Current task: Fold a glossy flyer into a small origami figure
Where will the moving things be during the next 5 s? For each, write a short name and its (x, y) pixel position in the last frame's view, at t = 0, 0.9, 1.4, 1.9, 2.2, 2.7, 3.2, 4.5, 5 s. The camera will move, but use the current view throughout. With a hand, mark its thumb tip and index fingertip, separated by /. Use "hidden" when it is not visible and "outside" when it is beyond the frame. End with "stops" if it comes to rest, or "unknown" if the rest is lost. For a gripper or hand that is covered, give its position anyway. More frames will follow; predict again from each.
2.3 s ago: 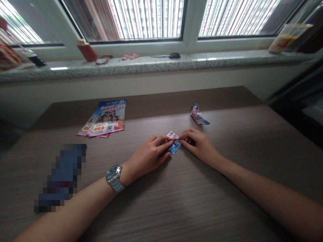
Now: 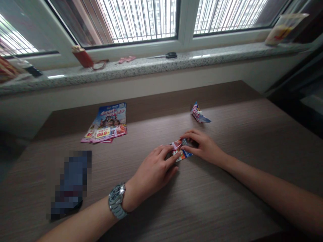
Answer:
colorful folded flyer paper: (181, 150) (179, 150) (179, 150) (177, 153) (174, 155) stops
left hand: (176, 168)/(185, 155) (177, 151)/(177, 148) (178, 149)/(178, 146) (174, 153)/(174, 150) (171, 155)/(170, 150) (171, 155)/(169, 151) (172, 155)/(170, 149) (168, 151)/(168, 147) (169, 151)/(168, 147)
right hand: (183, 147)/(180, 140) (182, 152)/(178, 140) (184, 152)/(178, 140) (180, 155)/(174, 141) (178, 157)/(171, 142) (176, 157)/(173, 143) (176, 156)/(174, 146) (177, 156)/(170, 151) (177, 156)/(172, 153)

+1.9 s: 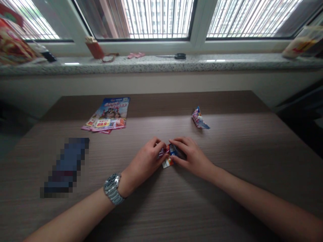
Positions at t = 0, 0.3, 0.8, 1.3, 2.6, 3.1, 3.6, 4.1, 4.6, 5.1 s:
left hand: (167, 154)/(167, 151) (164, 156)/(164, 150) (163, 156)/(163, 151) (165, 156)/(164, 150) (161, 151)/(162, 147) (162, 150)/(162, 147) (162, 151)/(162, 147) (164, 155)/(167, 149) (166, 159)/(169, 148) (168, 164)/(171, 150)
right hand: (172, 157)/(168, 142) (170, 158)/(165, 142) (168, 158)/(167, 144) (168, 157)/(167, 146) (169, 157)/(163, 151) (168, 157)/(165, 153) (168, 158)/(164, 153) (172, 155)/(166, 152) (174, 153)/(167, 145) (174, 152)/(168, 144)

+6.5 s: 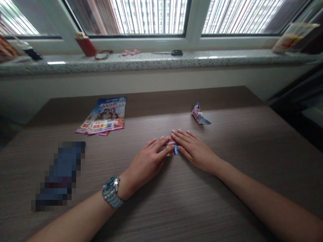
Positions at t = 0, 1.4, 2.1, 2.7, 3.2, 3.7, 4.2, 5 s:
colorful folded flyer paper: (172, 147) (172, 147) (171, 148) (170, 147) (171, 146) (170, 144) (166, 143) (165, 137)
left hand: (166, 155)/(176, 147) (170, 158)/(172, 143) (171, 158)/(172, 144) (168, 158)/(172, 145) (167, 157)/(171, 144) (167, 160)/(174, 151) (160, 152)/(166, 142) (168, 158)/(172, 143)
right hand: (178, 148)/(171, 136) (172, 155)/(169, 136) (170, 158)/(168, 137) (171, 156)/(171, 135) (172, 154)/(170, 135) (173, 152)/(170, 135) stops

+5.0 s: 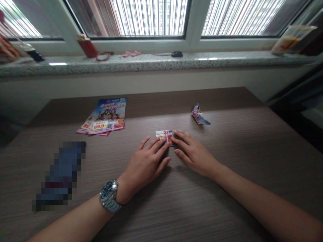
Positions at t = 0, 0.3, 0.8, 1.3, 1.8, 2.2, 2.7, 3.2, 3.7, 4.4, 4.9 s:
colorful folded flyer paper: (165, 138) (166, 138) (169, 140) (170, 145) (171, 148) (171, 149) (171, 149) stops
left hand: (168, 158)/(172, 143) (168, 158)/(169, 142) (168, 159)/(172, 146) (167, 158)/(172, 149) (168, 160)/(173, 153) (169, 160)/(174, 154) (169, 159)/(173, 154) (168, 158)/(170, 154) (165, 155)/(164, 154) (163, 150)/(161, 151) (165, 151)/(170, 146)
right hand: (175, 151)/(171, 140) (176, 153)/(171, 144) (180, 149)/(172, 143) (180, 153)/(173, 151) (180, 156)/(175, 153) (179, 157)/(174, 154) (179, 157)/(174, 153) (179, 155)/(176, 154) (179, 151)/(177, 151) (177, 146)/(175, 144) (176, 145)/(172, 143)

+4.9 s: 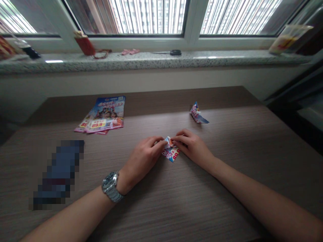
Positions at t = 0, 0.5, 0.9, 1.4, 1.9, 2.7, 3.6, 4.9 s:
left hand: (163, 149)/(169, 144) (167, 154)/(173, 144) (166, 154)/(172, 145) (163, 148)/(168, 140) (164, 149)/(165, 142) (165, 148)/(164, 145) (162, 142)/(161, 145) (165, 146)/(164, 145)

